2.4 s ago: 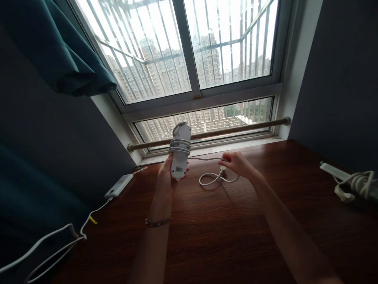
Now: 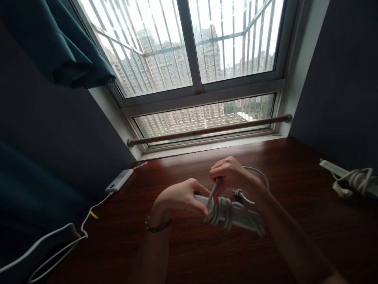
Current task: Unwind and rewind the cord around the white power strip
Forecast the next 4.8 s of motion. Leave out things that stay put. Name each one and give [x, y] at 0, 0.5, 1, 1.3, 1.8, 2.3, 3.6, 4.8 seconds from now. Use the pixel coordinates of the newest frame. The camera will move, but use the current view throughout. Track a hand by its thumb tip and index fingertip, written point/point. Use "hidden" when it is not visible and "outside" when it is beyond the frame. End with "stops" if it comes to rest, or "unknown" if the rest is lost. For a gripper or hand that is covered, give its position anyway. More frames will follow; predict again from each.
white power strip with cord: [229, 215] [187, 144] [181, 147] [212, 171] [231, 186] [233, 183] [213, 147] [224, 161]
left hand: [210, 217]/[211, 208] [169, 156]/[190, 155] [183, 151]/[171, 152] [214, 182]/[207, 171] [224, 204]/[216, 185] [227, 200]/[220, 178] [207, 167]/[197, 154] [195, 160]/[203, 159]
right hand: [209, 198]/[219, 181] [206, 168]/[208, 165] [218, 170]/[223, 173] [225, 164]/[224, 166] [225, 162]/[226, 161] [233, 165]/[232, 164] [210, 176]/[205, 173] [211, 170]/[214, 176]

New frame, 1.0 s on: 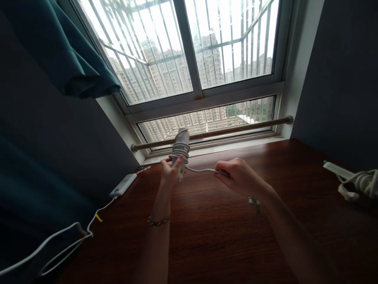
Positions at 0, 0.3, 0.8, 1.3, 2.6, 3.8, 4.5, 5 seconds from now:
white power strip with cord: [181, 152] [212, 175] [230, 189] [231, 187] [211, 151] [224, 165] [198, 149] [201, 147]
left hand: [183, 156]/[172, 157] [214, 186]/[207, 175] [223, 208]/[216, 188] [227, 204]/[220, 182] [206, 171]/[196, 158] [194, 165]/[202, 163] [187, 156]/[196, 158] [191, 161]/[198, 158]
right hand: [217, 174]/[222, 177] [223, 168]/[223, 170] [223, 166]/[225, 165] [230, 169]/[231, 168] [208, 180]/[203, 178] [211, 174]/[214, 180] [227, 174]/[214, 155] [212, 180]/[215, 181]

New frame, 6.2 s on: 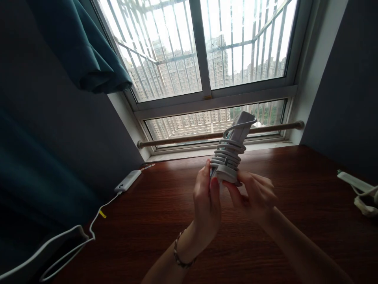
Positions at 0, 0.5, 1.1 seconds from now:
white power strip with cord: [230, 151] [227, 163] [275, 190]
left hand: [213, 180]/[211, 161] [213, 171]/[221, 169] [283, 215]/[279, 206]
right hand: [229, 183]/[232, 178] [221, 171]/[238, 163] [288, 216]/[290, 204]

